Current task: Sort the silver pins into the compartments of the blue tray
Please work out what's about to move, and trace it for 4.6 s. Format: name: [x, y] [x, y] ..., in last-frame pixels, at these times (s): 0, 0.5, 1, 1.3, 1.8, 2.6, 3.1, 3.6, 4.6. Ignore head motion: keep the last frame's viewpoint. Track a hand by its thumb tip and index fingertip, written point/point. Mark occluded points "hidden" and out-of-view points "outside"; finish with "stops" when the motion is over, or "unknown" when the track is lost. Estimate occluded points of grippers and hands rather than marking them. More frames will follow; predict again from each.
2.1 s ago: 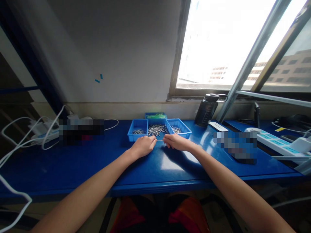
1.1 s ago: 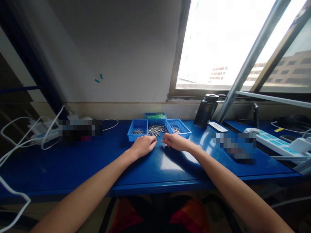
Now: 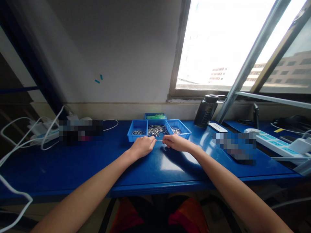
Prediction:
silver pin: [159, 140] [173, 129] hidden hidden hidden hidden hidden hidden hidden
left hand: [156, 140]/[153, 144] [156, 143]/[153, 144] [156, 144]/[153, 144] [156, 144]/[153, 144] [156, 145]/[154, 142] [159, 148]/[158, 150] [157, 146]/[154, 146] [154, 147]/[154, 147] [154, 145]/[153, 146]
right hand: [163, 142]/[164, 146] [175, 127]/[178, 129] [161, 143]/[158, 138] [163, 141]/[166, 140] [163, 144]/[158, 144] [161, 145]/[158, 145] [161, 144]/[160, 145] [164, 140]/[162, 142] [163, 143]/[163, 144]

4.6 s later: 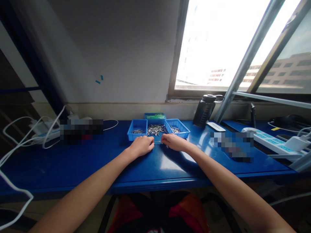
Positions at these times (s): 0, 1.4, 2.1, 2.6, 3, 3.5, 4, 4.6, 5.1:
left hand: [154, 144]/[152, 145] [158, 141]/[157, 142] [157, 144]/[158, 143] [156, 143]/[155, 143] [157, 143]/[154, 144] [154, 142]/[152, 143] [156, 140]/[153, 141] [158, 140]/[161, 138] [158, 144]/[155, 144]

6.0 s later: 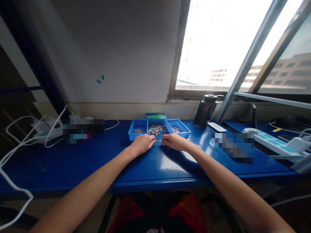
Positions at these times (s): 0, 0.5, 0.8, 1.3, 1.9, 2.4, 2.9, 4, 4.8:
left hand: [156, 141]/[154, 143] [156, 140]/[153, 142] [157, 141]/[153, 143] [158, 140]/[160, 141] [158, 143]/[158, 142] [157, 142]/[155, 143] [157, 142]/[155, 142] [158, 144]/[157, 144] [157, 142]/[154, 144]

